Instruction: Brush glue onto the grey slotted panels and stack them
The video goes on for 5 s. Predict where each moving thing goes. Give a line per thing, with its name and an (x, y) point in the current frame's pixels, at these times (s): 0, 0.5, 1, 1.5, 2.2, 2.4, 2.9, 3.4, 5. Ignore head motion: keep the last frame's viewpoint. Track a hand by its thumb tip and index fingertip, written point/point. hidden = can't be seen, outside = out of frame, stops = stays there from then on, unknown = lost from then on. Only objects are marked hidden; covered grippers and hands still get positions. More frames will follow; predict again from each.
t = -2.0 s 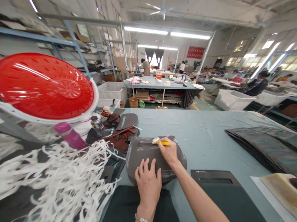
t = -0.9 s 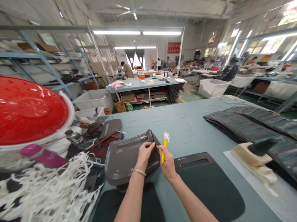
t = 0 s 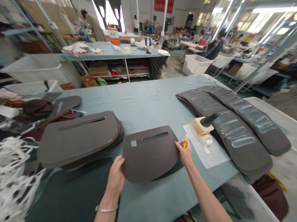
yellow glue brush: (186, 142) (190, 150) (189, 147) (188, 147) (189, 145) (178, 139) (178, 138) (140, 164) (229, 144)
grey slotted panel: (151, 154) (163, 158) (163, 156) (162, 157) (163, 158) (163, 158) (141, 147) stops
dark green fabric piece: (65, 194) (65, 194) (65, 194) (65, 194) (65, 194) (65, 194) (65, 194) (89, 207) (137, 163)
left hand: (125, 158)/(127, 157) (143, 163)/(139, 165) (141, 163)/(140, 159) (141, 164)/(140, 159) (140, 163)/(141, 159) (145, 157)/(145, 150) (129, 163)/(126, 156) (121, 183)/(120, 180) unknown
right hand: (177, 142)/(182, 143) (185, 150)/(186, 151) (183, 149)/(184, 149) (183, 149)/(184, 148) (184, 148)/(183, 146) (177, 146)/(173, 143) (174, 144)/(172, 142) (131, 178)/(133, 172) (224, 142)/(222, 142)

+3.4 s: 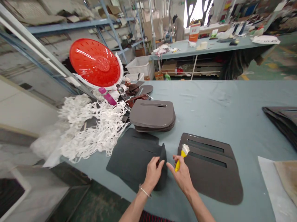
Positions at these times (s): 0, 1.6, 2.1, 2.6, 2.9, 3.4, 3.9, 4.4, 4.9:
yellow glue brush: (181, 158) outside (284, 186) (200, 133) (132, 104) (146, 95) (161, 117) (162, 123) (153, 104)
dark green fabric piece: (139, 159) (183, 156) stops
right hand: (171, 163)/(174, 160) outside unknown

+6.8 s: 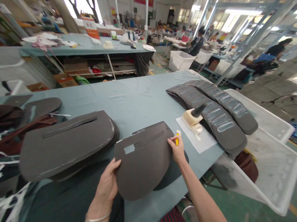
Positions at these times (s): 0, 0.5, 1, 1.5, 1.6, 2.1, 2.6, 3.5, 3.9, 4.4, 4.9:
yellow glue brush: (177, 139) (194, 147) (192, 146) (190, 147) (191, 147) (190, 147) (190, 143) (176, 127) (164, 108) (169, 115) (135, 153)
grey slotted panel: (143, 160) (163, 163) (165, 162) (165, 162) (165, 163) (164, 164) (165, 163) (159, 148) (152, 131) (148, 123) (148, 123)
grey slotted panel: (148, 128) (148, 128) (148, 128) (148, 128) (148, 128) (148, 128) (148, 128) (149, 125) (140, 108) stops
dark green fabric piece: (65, 200) (65, 200) (65, 200) (65, 200) (65, 200) (65, 200) (65, 200) (65, 200) (65, 200) (65, 200) (93, 211)
left hand: (122, 161)/(125, 152) (148, 167)/(142, 167) (146, 168)/(141, 167) (145, 167)/(140, 169) (145, 167)/(139, 169) (145, 166)/(139, 169) (140, 163)/(137, 164) (139, 144)/(134, 142) (133, 123)/(127, 121) (122, 162)/(114, 161) (127, 173)/(128, 171)
right hand: (170, 140)/(173, 140) (186, 151)/(187, 151) (184, 149)/(185, 149) (184, 149)/(185, 149) (184, 149)/(185, 149) (184, 149)/(185, 149) (184, 145)/(185, 142) (171, 133)/(172, 130) (159, 113)/(160, 111) (163, 120)/(164, 119) (130, 167)/(133, 163)

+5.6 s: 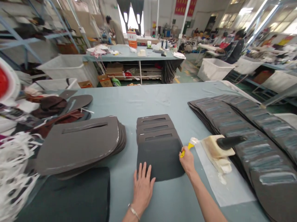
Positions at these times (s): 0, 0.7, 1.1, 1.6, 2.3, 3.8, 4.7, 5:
yellow glue brush: (187, 148) (174, 137) (33, 145) (48, 124) (85, 157) (100, 124) (122, 133) (163, 150)
grey slotted panel: (79, 143) (79, 143) (79, 143) (79, 143) (79, 143) (79, 143) (93, 152) (119, 174)
left hand: (152, 178)/(152, 166) (143, 181)/(141, 166) (63, 169)/(60, 157) (62, 169)/(61, 158) (44, 171)/(54, 158) (42, 155)/(48, 150) (48, 158)/(74, 145) (96, 163)/(103, 151)
right hand: (181, 152)/(182, 152) (169, 142)/(171, 136) (21, 150)/(36, 144) (43, 122)/(51, 121) (82, 155)/(84, 159) (95, 123)/(99, 122) (116, 132)/(121, 131) (158, 149)/(160, 149)

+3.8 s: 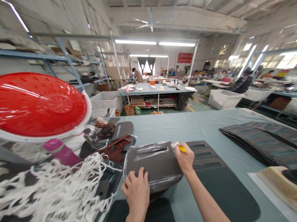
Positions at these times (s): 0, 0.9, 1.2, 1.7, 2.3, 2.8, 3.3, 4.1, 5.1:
yellow glue brush: (180, 148) (206, 157) (244, 177) (262, 186) (251, 180) (249, 180) (249, 180) (250, 175) (226, 203)
grey slotted panel: (152, 165) (185, 172) (205, 201) (224, 197) (222, 196) (222, 195) (222, 196) (226, 194) (221, 182)
dark green fabric piece: (155, 212) (155, 212) (155, 212) (155, 212) (155, 212) (155, 212) (155, 212) (155, 212) outside
left hand: (145, 174)/(143, 169) (201, 170)/(194, 163) (202, 183)/(194, 173) (212, 191)/(205, 195) (205, 190)/(199, 190) (203, 191)/(199, 191) (202, 190)/(197, 191) (205, 188)/(204, 183) outside
right hand: (178, 147)/(176, 146) (205, 155)/(201, 155) (240, 174)/(237, 176) (255, 189)/(255, 190) (248, 186)/(246, 184) (247, 186)/(245, 184) (249, 187)/(245, 184) (247, 182)/(242, 179) (225, 218)/(224, 212)

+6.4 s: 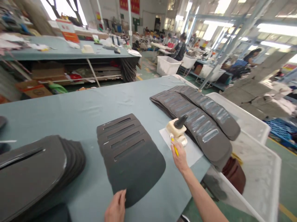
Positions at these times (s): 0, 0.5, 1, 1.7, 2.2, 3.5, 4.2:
yellow glue brush: (174, 146) (192, 142) (181, 151) outside (26, 139) outside (37, 150)
right hand: (173, 147)/(172, 142) (193, 141)/(191, 142) (178, 149)/(178, 149) outside (9, 142)/(22, 142) outside (27, 152)/(38, 145)

